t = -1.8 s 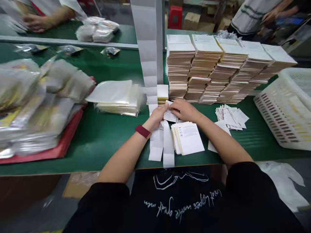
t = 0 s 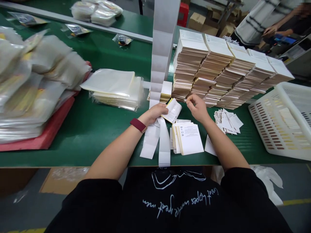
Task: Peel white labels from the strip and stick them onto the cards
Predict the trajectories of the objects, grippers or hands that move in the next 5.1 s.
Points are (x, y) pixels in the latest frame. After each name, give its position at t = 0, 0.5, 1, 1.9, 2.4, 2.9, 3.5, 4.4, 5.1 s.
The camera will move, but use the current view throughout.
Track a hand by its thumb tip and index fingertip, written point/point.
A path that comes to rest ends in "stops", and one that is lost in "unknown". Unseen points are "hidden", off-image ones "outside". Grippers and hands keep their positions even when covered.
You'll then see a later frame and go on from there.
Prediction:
left hand: (171, 114)/(171, 113) (179, 110)/(177, 112) (173, 104)/(170, 109) (179, 110)/(173, 114) (177, 104)/(173, 111) (171, 101)/(167, 108) (164, 100)/(162, 108) (169, 101)/(166, 108) (171, 97)/(167, 107)
right hand: (188, 101)/(188, 104) (182, 106)/(182, 109) (182, 104)/(183, 98) (179, 107)/(181, 108) (180, 107)/(178, 105) (182, 107)/(178, 108) (180, 112)/(176, 115) (175, 108)/(174, 110) (172, 108)/(174, 110)

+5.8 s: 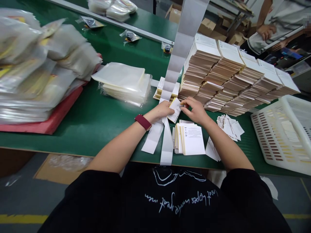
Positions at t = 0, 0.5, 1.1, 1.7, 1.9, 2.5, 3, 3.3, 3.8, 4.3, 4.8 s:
long white label strip: (169, 85) (169, 85) (168, 86) (168, 88) (168, 87) (172, 77) (170, 72) (170, 61) (192, 92) (178, 88) (169, 90)
left hand: (173, 114)/(177, 112) (176, 112)/(175, 112) (173, 113)/(173, 114) (171, 117)/(173, 116) (171, 116)/(173, 115) (176, 115)/(180, 108) (176, 110)/(176, 108) (177, 104)/(170, 102) (201, 173)/(194, 176) (180, 172)/(171, 182) (174, 164)/(168, 176)
right hand: (182, 107)/(181, 108) (179, 108)/(180, 111) (178, 110)/(178, 112) (179, 113)/(180, 114) (182, 109)/(183, 110) (197, 105)/(199, 103) (222, 103)/(218, 102) (260, 117)/(250, 111) (200, 170)/(195, 170) (176, 170)/(182, 167) (174, 170)/(171, 163)

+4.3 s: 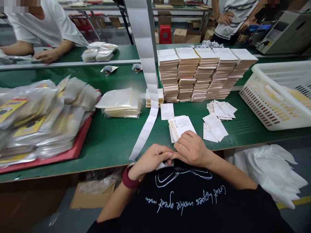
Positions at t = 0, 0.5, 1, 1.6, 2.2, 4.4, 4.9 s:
long white label strip: (153, 92) (146, 95) (146, 96) (144, 97) (147, 99) hidden hidden
left hand: (175, 154)/(171, 164) (167, 148)/(166, 160) (158, 147)/(158, 158) (151, 155)/(167, 149) (181, 145)/(181, 152) unknown
right hand: (171, 153)/(177, 151) (168, 152)/(165, 149) (161, 151)/(156, 143) (158, 154)/(159, 152) (180, 144)/(181, 146) (279, 158)/(274, 162) (284, 159)/(281, 165)

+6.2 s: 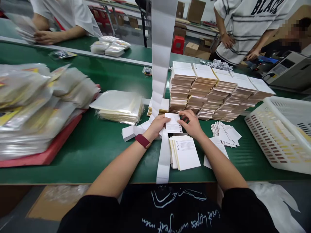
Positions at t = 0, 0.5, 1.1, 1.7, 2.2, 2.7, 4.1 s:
long white label strip: (157, 94) (162, 97) (162, 102) stops
left hand: (173, 119)/(172, 120) (178, 124)/(176, 122) (178, 124)/(172, 129) (176, 124)/(173, 127) (176, 124)/(175, 129) (176, 125)/(175, 129) (174, 126)/(175, 124)
right hand: (179, 121)/(178, 117) (180, 121)/(178, 122) (180, 122)/(178, 124) (181, 122)/(180, 124) (179, 123)/(178, 125) (180, 123)/(180, 125) (182, 122)/(183, 124)

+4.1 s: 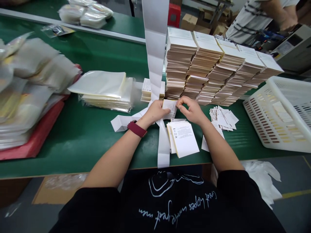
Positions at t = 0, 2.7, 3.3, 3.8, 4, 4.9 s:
white printed card with yellow back: (170, 109) (188, 133) (189, 138) stops
long white label strip: (155, 84) (159, 99) (158, 101) (156, 100) (135, 101) (136, 124)
left hand: (171, 111)/(172, 109) (186, 134)/(185, 121) (186, 133)/(181, 133) (189, 186)/(180, 181) (183, 180)/(175, 184) (157, 199)/(168, 187)
right hand: (179, 106)/(180, 108) (252, 172)/(250, 174) (265, 176)/(261, 171) (186, 177)/(183, 178) (178, 176)/(181, 179) (173, 186)/(173, 183)

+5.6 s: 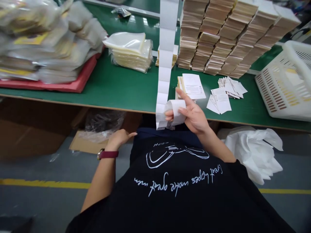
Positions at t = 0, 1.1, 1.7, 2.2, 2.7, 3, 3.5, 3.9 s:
long white label strip: (164, 81) (159, 57) (163, 55) (166, 36) (163, 38) (160, 45) (154, 54) (154, 55)
small white label: hidden hidden hidden (191, 96) (238, 78) (201, 78) (191, 76) (190, 77)
left hand: (138, 132)/(132, 138) (156, 108)/(151, 115) (175, 114)/(172, 102) (193, 98)/(183, 106) (186, 94)/(184, 99) (181, 90)/(185, 91) stops
right hand: (179, 107)/(176, 91) (171, 99)/(173, 83) (177, 110)/(174, 104) (196, 99)/(196, 97) (239, 75)/(240, 76) (205, 75)/(206, 76) (196, 74)/(196, 75) (194, 75)/(195, 76)

